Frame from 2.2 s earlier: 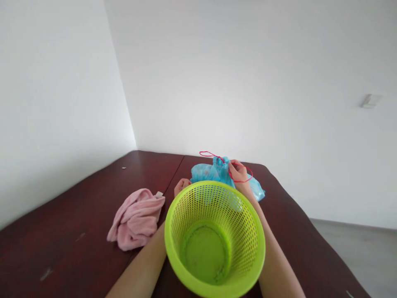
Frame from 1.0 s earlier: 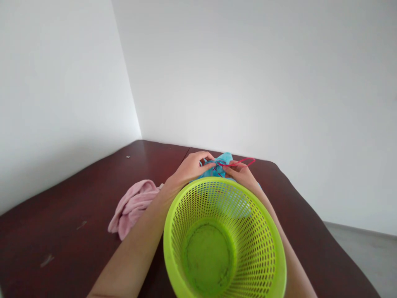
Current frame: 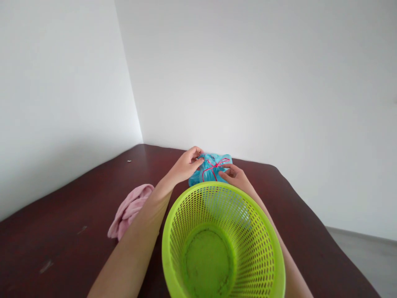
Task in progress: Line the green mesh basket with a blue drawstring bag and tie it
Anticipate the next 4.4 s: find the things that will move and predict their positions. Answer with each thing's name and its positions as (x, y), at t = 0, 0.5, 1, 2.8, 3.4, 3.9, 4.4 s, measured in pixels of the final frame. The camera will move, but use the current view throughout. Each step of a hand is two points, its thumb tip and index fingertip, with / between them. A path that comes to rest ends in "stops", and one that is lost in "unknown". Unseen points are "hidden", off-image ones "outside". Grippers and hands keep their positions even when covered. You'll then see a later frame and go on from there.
blue drawstring bag: (212, 170) (214, 172) (213, 170) (219, 168) (219, 172) (224, 165) (231, 170)
left hand: (205, 160)/(204, 158) (205, 159)/(209, 167) (198, 162)/(204, 157) (194, 155)/(193, 136) (203, 161)/(213, 145) (191, 164)/(207, 139) (193, 165)/(198, 140)
right hand: (217, 173)/(219, 169) (233, 160)/(230, 169) (223, 172)/(234, 173) (275, 167)/(274, 169) (241, 163)/(229, 168) (262, 153)/(255, 152) (274, 155)/(273, 151)

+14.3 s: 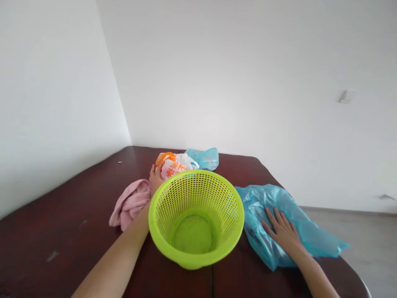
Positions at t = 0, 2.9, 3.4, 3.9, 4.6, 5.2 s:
blue drawstring bag: (276, 222) (297, 270) stops
white and orange plastic bag: (174, 165) hidden hidden (166, 171) stops
blue drawstring bag: (203, 159) (241, 170) (271, 151) (289, 239) (291, 253) (301, 274)
right hand: (264, 220)/(266, 209) (229, 180)/(228, 179) (299, 137)/(287, 137) (273, 249)/(268, 232) (247, 262)/(251, 265) (306, 293)/outside

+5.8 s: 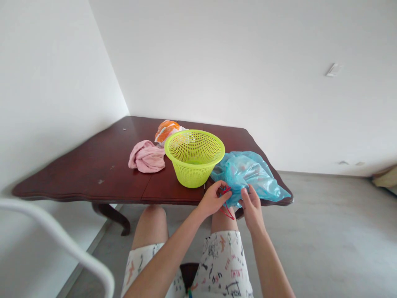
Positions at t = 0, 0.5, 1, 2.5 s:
left hand: (233, 193)/(229, 191) (208, 182)/(209, 188) (218, 200)/(223, 202) (232, 201)/(236, 191)
right hand: (240, 188)/(237, 188) (269, 182)/(265, 182) (259, 172)/(256, 171) (262, 184)/(263, 181)

